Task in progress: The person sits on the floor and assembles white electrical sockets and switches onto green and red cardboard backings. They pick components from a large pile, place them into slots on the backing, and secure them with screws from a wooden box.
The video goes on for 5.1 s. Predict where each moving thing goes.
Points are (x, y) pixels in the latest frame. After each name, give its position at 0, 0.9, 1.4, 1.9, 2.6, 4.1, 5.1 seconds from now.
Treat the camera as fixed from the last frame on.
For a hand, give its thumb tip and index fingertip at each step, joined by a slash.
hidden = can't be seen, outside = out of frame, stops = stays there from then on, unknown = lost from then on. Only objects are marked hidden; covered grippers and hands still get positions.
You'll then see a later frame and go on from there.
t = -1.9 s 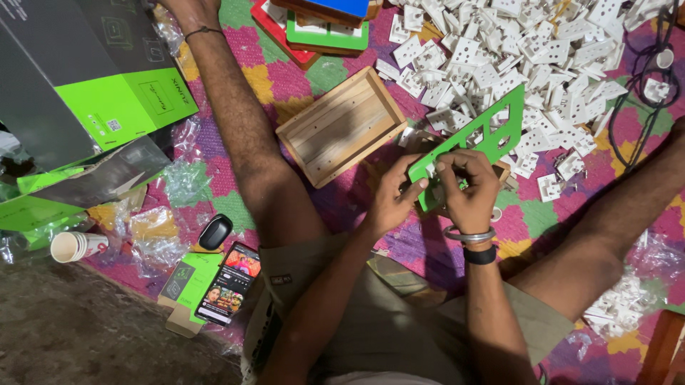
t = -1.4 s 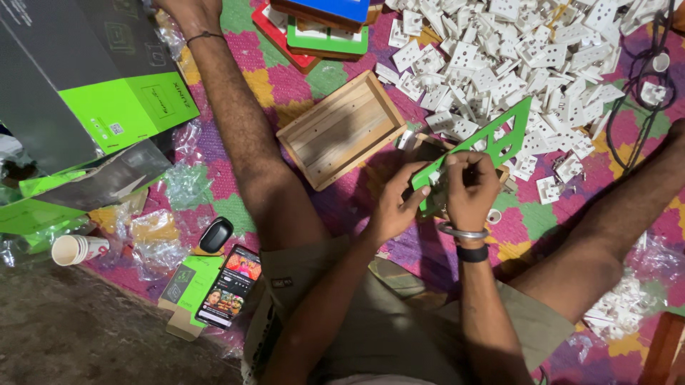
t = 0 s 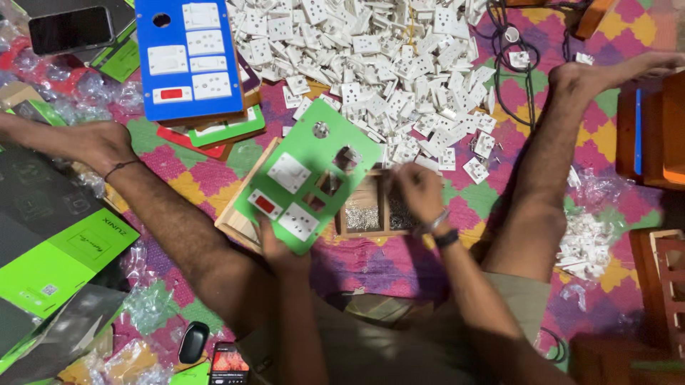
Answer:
green switchboard plate: (307, 175) (293, 181) (304, 181) (297, 182) (299, 191) (322, 212) (316, 207)
left hand: (261, 219)/(267, 196) (246, 225)/(261, 195) (253, 221)/(270, 197) outside outside outside outside
right hand: (399, 170)/(396, 179) (430, 108)/(434, 98) (420, 91)/(412, 72) (415, 100)/(408, 100) (408, 79)/(405, 74) (394, 88)/(382, 72) (322, 85)/(319, 52)

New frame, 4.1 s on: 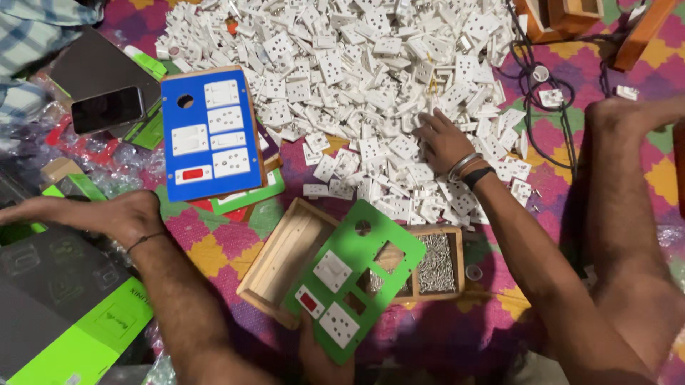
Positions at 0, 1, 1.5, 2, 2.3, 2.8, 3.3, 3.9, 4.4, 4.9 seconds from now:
green switchboard plate: (354, 280) (348, 275) (350, 277) (380, 266) (416, 287) (405, 286) (354, 266) (379, 276) (387, 277) (392, 275)
narrow white switch: hidden hidden hidden hidden (427, 324) (402, 334) (360, 298) (383, 303) (392, 305) (396, 306)
left hand: (24, 206)/outside (29, 212)/outside (115, 267)/(111, 250) (323, 308)/(332, 289) (356, 316)/(364, 295) (348, 316)/(356, 293) (307, 312)/(310, 294) (328, 308)/(332, 286) (339, 307)/(344, 286) (340, 311)/(345, 289)
right hand: (426, 146)/(413, 130) (350, 149)/(346, 119) (379, 129)/(383, 119) (473, 230)/(461, 239) (412, 325)/(434, 324) (401, 346)/(407, 327) (443, 304)/(444, 290) (446, 307)/(447, 297) (413, 324)/(407, 313) (409, 320)/(416, 329)

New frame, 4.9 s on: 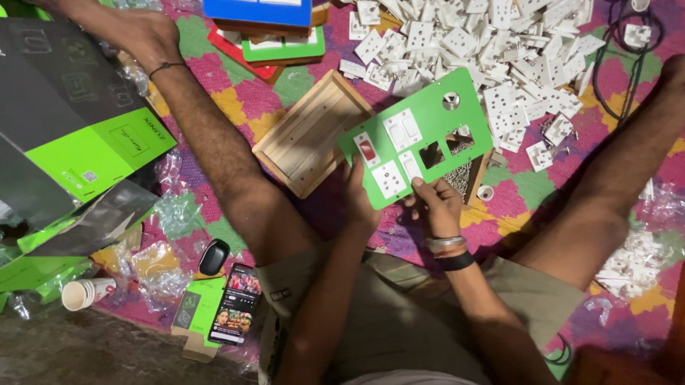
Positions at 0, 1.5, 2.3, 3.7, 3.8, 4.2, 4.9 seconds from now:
green switchboard plate: (416, 137) (433, 151) (427, 141) (365, 114) (371, 117) (381, 94) (389, 113)
narrow white switch: (410, 167) (426, 178) (422, 169) (342, 131) (351, 131) (371, 91) (372, 130)
left hand: (355, 156)/(364, 141) (381, 158)/(393, 146) (371, 154)/(379, 140) (336, 176)/(349, 153) (339, 174)/(349, 157) (373, 140)/(376, 136) (362, 169)/(370, 150)
right hand: (418, 181)/(422, 190) (438, 174)/(433, 168) (447, 160)/(454, 173) (419, 178)/(426, 174) (406, 196)/(416, 192) (412, 153)/(421, 152) (418, 163)/(419, 156)

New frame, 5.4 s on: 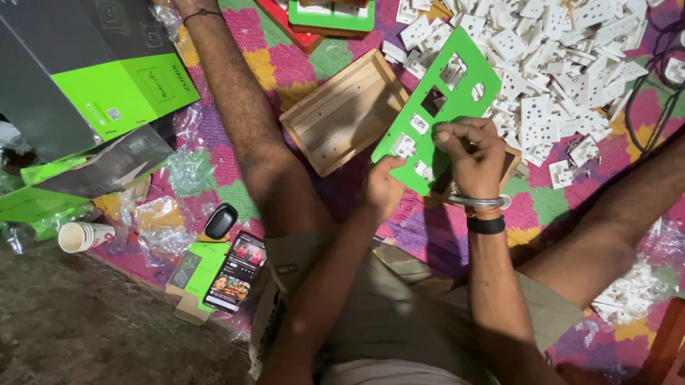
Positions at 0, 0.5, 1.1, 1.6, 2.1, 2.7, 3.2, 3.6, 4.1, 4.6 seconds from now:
green switchboard plate: (437, 109) (438, 109) (437, 111) (439, 114) (440, 115) (436, 110) (434, 107) (411, 88) stops
narrow white switch: (420, 124) (422, 125) (421, 126) (422, 129) (422, 129) (417, 126) (417, 118) (391, 92) (394, 94) (396, 96)
left hand: (398, 160)/(409, 143) (405, 161)/(414, 143) (402, 160)/(411, 141) (403, 162)/(412, 146) (401, 163)/(411, 145) (400, 162)/(415, 143) (394, 153)/(400, 137) (374, 133)/(378, 105) (381, 134)/(382, 108) (384, 133)/(382, 109)
right hand: (440, 138)/(441, 130) (439, 136)/(439, 129) (433, 143)/(438, 135) (434, 143)/(442, 136) (428, 146)/(445, 136) (421, 156)/(437, 141) (439, 151)/(447, 142) (430, 164)/(439, 161) (423, 163)/(435, 163) (432, 162)/(436, 158)

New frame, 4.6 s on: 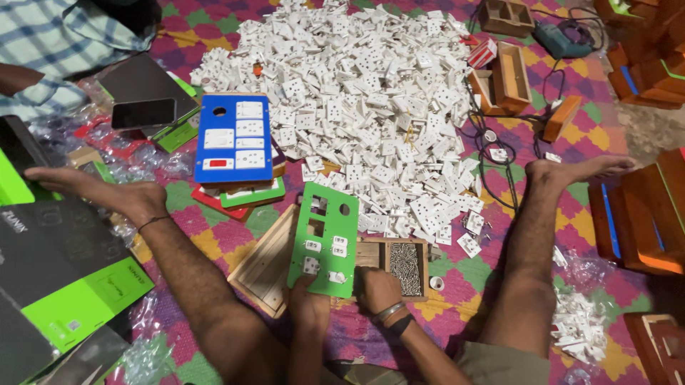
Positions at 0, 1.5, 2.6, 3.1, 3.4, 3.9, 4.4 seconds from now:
green switchboard plate: (324, 238) (363, 248) (348, 239) (342, 237) (334, 236) (328, 241) (351, 247)
narrow white switch: (312, 246) hidden (342, 256) (331, 259) (323, 257) (318, 257) (345, 260)
left hand: (314, 277)/(306, 260) (348, 289)/(349, 275) (340, 292)/(341, 276) (330, 301)/(329, 286) (318, 297)/(314, 275) (317, 293)/(313, 271) (335, 293)/(330, 275)
right hand: (363, 285)/(365, 280) (353, 253)/(352, 250) (384, 268)/(376, 266) (358, 301)/(365, 292) (356, 298)/(366, 293) (356, 294)/(357, 290) (366, 266)/(363, 263)

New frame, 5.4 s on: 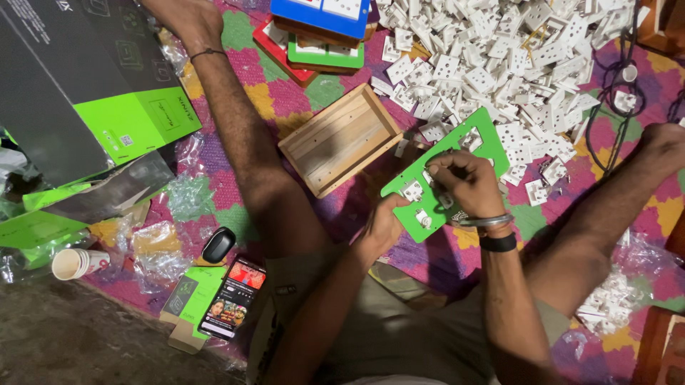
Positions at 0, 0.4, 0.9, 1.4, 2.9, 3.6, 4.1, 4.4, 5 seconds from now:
green switchboard plate: (446, 171) (446, 168) (448, 169) (451, 166) (557, 276) (581, 275) (622, 292) (615, 268) (540, 242)
narrow white switch: (429, 176) (432, 176) (436, 176) (440, 175) (532, 283) (559, 278) (599, 289) (589, 266) (523, 247)
left hand: (405, 200)/(421, 190) (409, 199)/(422, 193) (413, 203)/(422, 195) (418, 205)/(430, 180) (255, 132)/(211, 130) (399, 224)/(344, 229) (462, 254)/(427, 238) (459, 282)/(425, 268) (388, 215)/(377, 209)
right hand: (434, 168)/(433, 170) (434, 165)/(437, 162) (443, 157)/(448, 163) (448, 162)/(454, 166) (565, 304)/(558, 286) (586, 308)/(574, 300) (626, 323)/(609, 311) (617, 302)/(599, 296) (552, 275)/(536, 271)

